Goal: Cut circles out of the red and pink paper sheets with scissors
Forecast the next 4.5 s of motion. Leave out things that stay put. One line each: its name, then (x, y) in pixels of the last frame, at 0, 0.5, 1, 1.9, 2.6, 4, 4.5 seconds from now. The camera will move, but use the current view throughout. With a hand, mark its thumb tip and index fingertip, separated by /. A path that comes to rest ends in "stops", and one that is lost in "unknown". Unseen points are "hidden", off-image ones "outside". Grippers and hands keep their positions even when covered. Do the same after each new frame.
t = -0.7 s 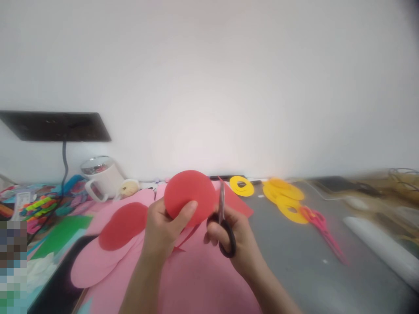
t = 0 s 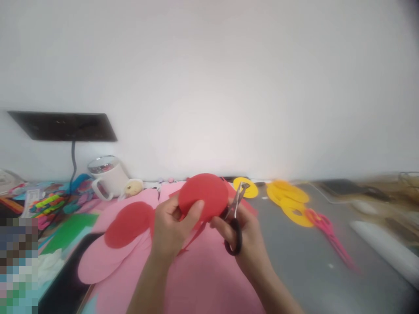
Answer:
black-handled scissors: (234, 221) (235, 221) (240, 218) (244, 216) (231, 223) (222, 226) (221, 227)
red paper circle: (203, 196) (204, 204) (205, 208) (210, 199) (205, 199) (192, 204) (190, 204)
left hand: (202, 202)/(198, 214) (202, 203)/(198, 213) (204, 204)/(195, 219) (214, 204)/(209, 218) (210, 198)/(197, 222) (199, 202)/(189, 220) (198, 202)/(190, 216)
right hand: (214, 213)/(217, 212) (216, 210)/(219, 211) (218, 209)/(222, 208) (222, 207)/(227, 206) (205, 222)/(212, 214) (200, 238)/(212, 233) (200, 240)/(211, 233)

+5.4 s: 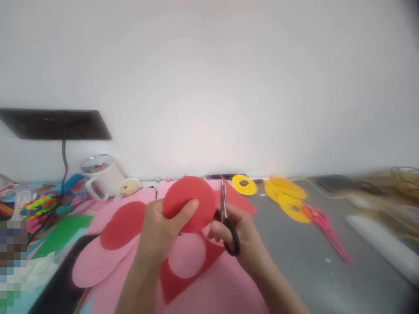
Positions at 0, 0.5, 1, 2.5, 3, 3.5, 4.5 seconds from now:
black-handled scissors: (226, 221) (235, 216) (232, 212) (248, 203) (254, 202) (259, 201) (272, 204)
red paper circle: (189, 204) (193, 204) (121, 210) (126, 217) stops
red paper sheet with cutouts: (209, 245) (209, 245) (209, 245) (193, 224) (245, 254) (250, 245) (183, 186)
left hand: (199, 200)/(186, 221) (200, 201)/(192, 218) (136, 199)/(132, 195) unknown
right hand: (205, 224)/(212, 225) (213, 210)/(216, 208) (214, 207)/(217, 206) (233, 193)/(236, 187) unknown

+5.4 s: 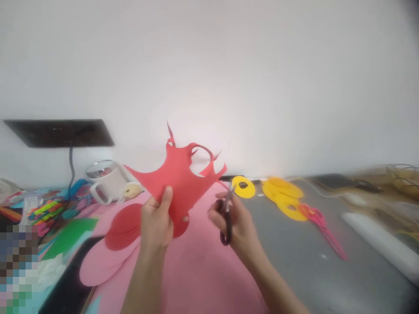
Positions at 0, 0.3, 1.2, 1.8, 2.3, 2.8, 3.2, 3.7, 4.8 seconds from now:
black-handled scissors: (227, 215) (209, 230) (218, 222) stops
red paper sheet with cutouts: (178, 181) (179, 177) (183, 183) (185, 188) stops
left hand: (178, 184)/(177, 190) (175, 184)/(172, 211) unknown
right hand: (209, 210)/(215, 200) (189, 238)/(197, 230) (198, 224)/(203, 220) (199, 236)/(209, 219) (197, 232)/(211, 223) (195, 230)/(209, 223) (198, 228)/(206, 224) (198, 232)/(210, 222) (197, 228)/(210, 223)

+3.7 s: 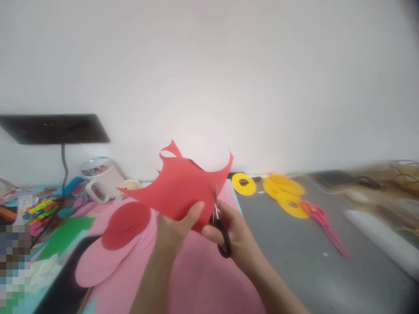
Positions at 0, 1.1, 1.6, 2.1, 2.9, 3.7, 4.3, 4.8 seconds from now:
red paper sheet with cutouts: (183, 188) (183, 187) (183, 187) (183, 189) (182, 188) (178, 189) (175, 190) (176, 192)
left hand: (200, 199)/(192, 194) (199, 200)/(193, 195) (200, 200)/(194, 201) (199, 201)/(192, 215) (199, 203)/(191, 213) (197, 205)/(190, 205) (192, 206)/(190, 199) (195, 210)/(191, 201)
right hand: (196, 233)/(210, 221) (196, 229)/(210, 222) (197, 226)/(207, 224) (198, 232)/(214, 223) (196, 233)/(211, 224) (196, 232)/(202, 225) (195, 237)/(202, 226) (194, 243)/(203, 223)

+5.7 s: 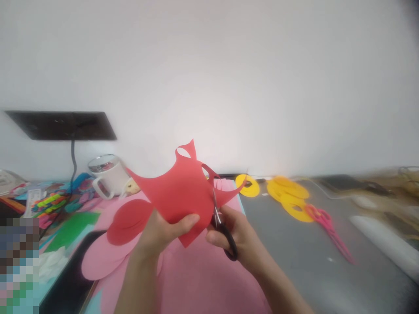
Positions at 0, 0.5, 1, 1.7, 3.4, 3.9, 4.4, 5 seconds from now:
black-handled scissors: (220, 226) (219, 226) (219, 226) (218, 228) (225, 217) (221, 218) (226, 217) (229, 219)
red paper sheet with cutouts: (181, 191) (180, 192) (178, 193) (178, 194) hidden (194, 179) (202, 181) (202, 180)
left hand: (201, 210)/(194, 210) (199, 213)/(194, 206) (196, 215)/(191, 206) (196, 221)/(193, 207) unknown
right hand: (203, 234)/(211, 227) (200, 242)/(209, 229) (198, 241)/(209, 230) (200, 242)/(216, 233) (202, 215)/(216, 218) (202, 218)/(205, 214) (205, 217)/(211, 218) (207, 221)/(216, 217)

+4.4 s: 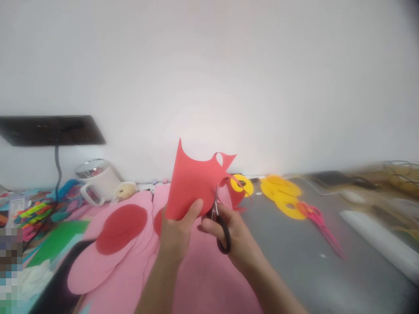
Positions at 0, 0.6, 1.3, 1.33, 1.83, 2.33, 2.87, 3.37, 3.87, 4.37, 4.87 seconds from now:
left hand: (201, 197)/(202, 201) (202, 199)/(203, 206) (201, 201)/(199, 215) (201, 201)/(199, 215) (202, 198)/(198, 205) (201, 199)/(199, 207) (202, 199)/(200, 218) (199, 199)/(196, 216) unknown
right hand: (197, 222)/(204, 222) (198, 226)/(208, 221) (200, 224)/(208, 225) (200, 224)/(208, 225) (191, 229)/(206, 228) (192, 230)/(211, 227) (192, 229)/(213, 228) (193, 230)/(204, 229) (194, 231)/(202, 230) (192, 230)/(201, 230) (195, 231)/(211, 227)

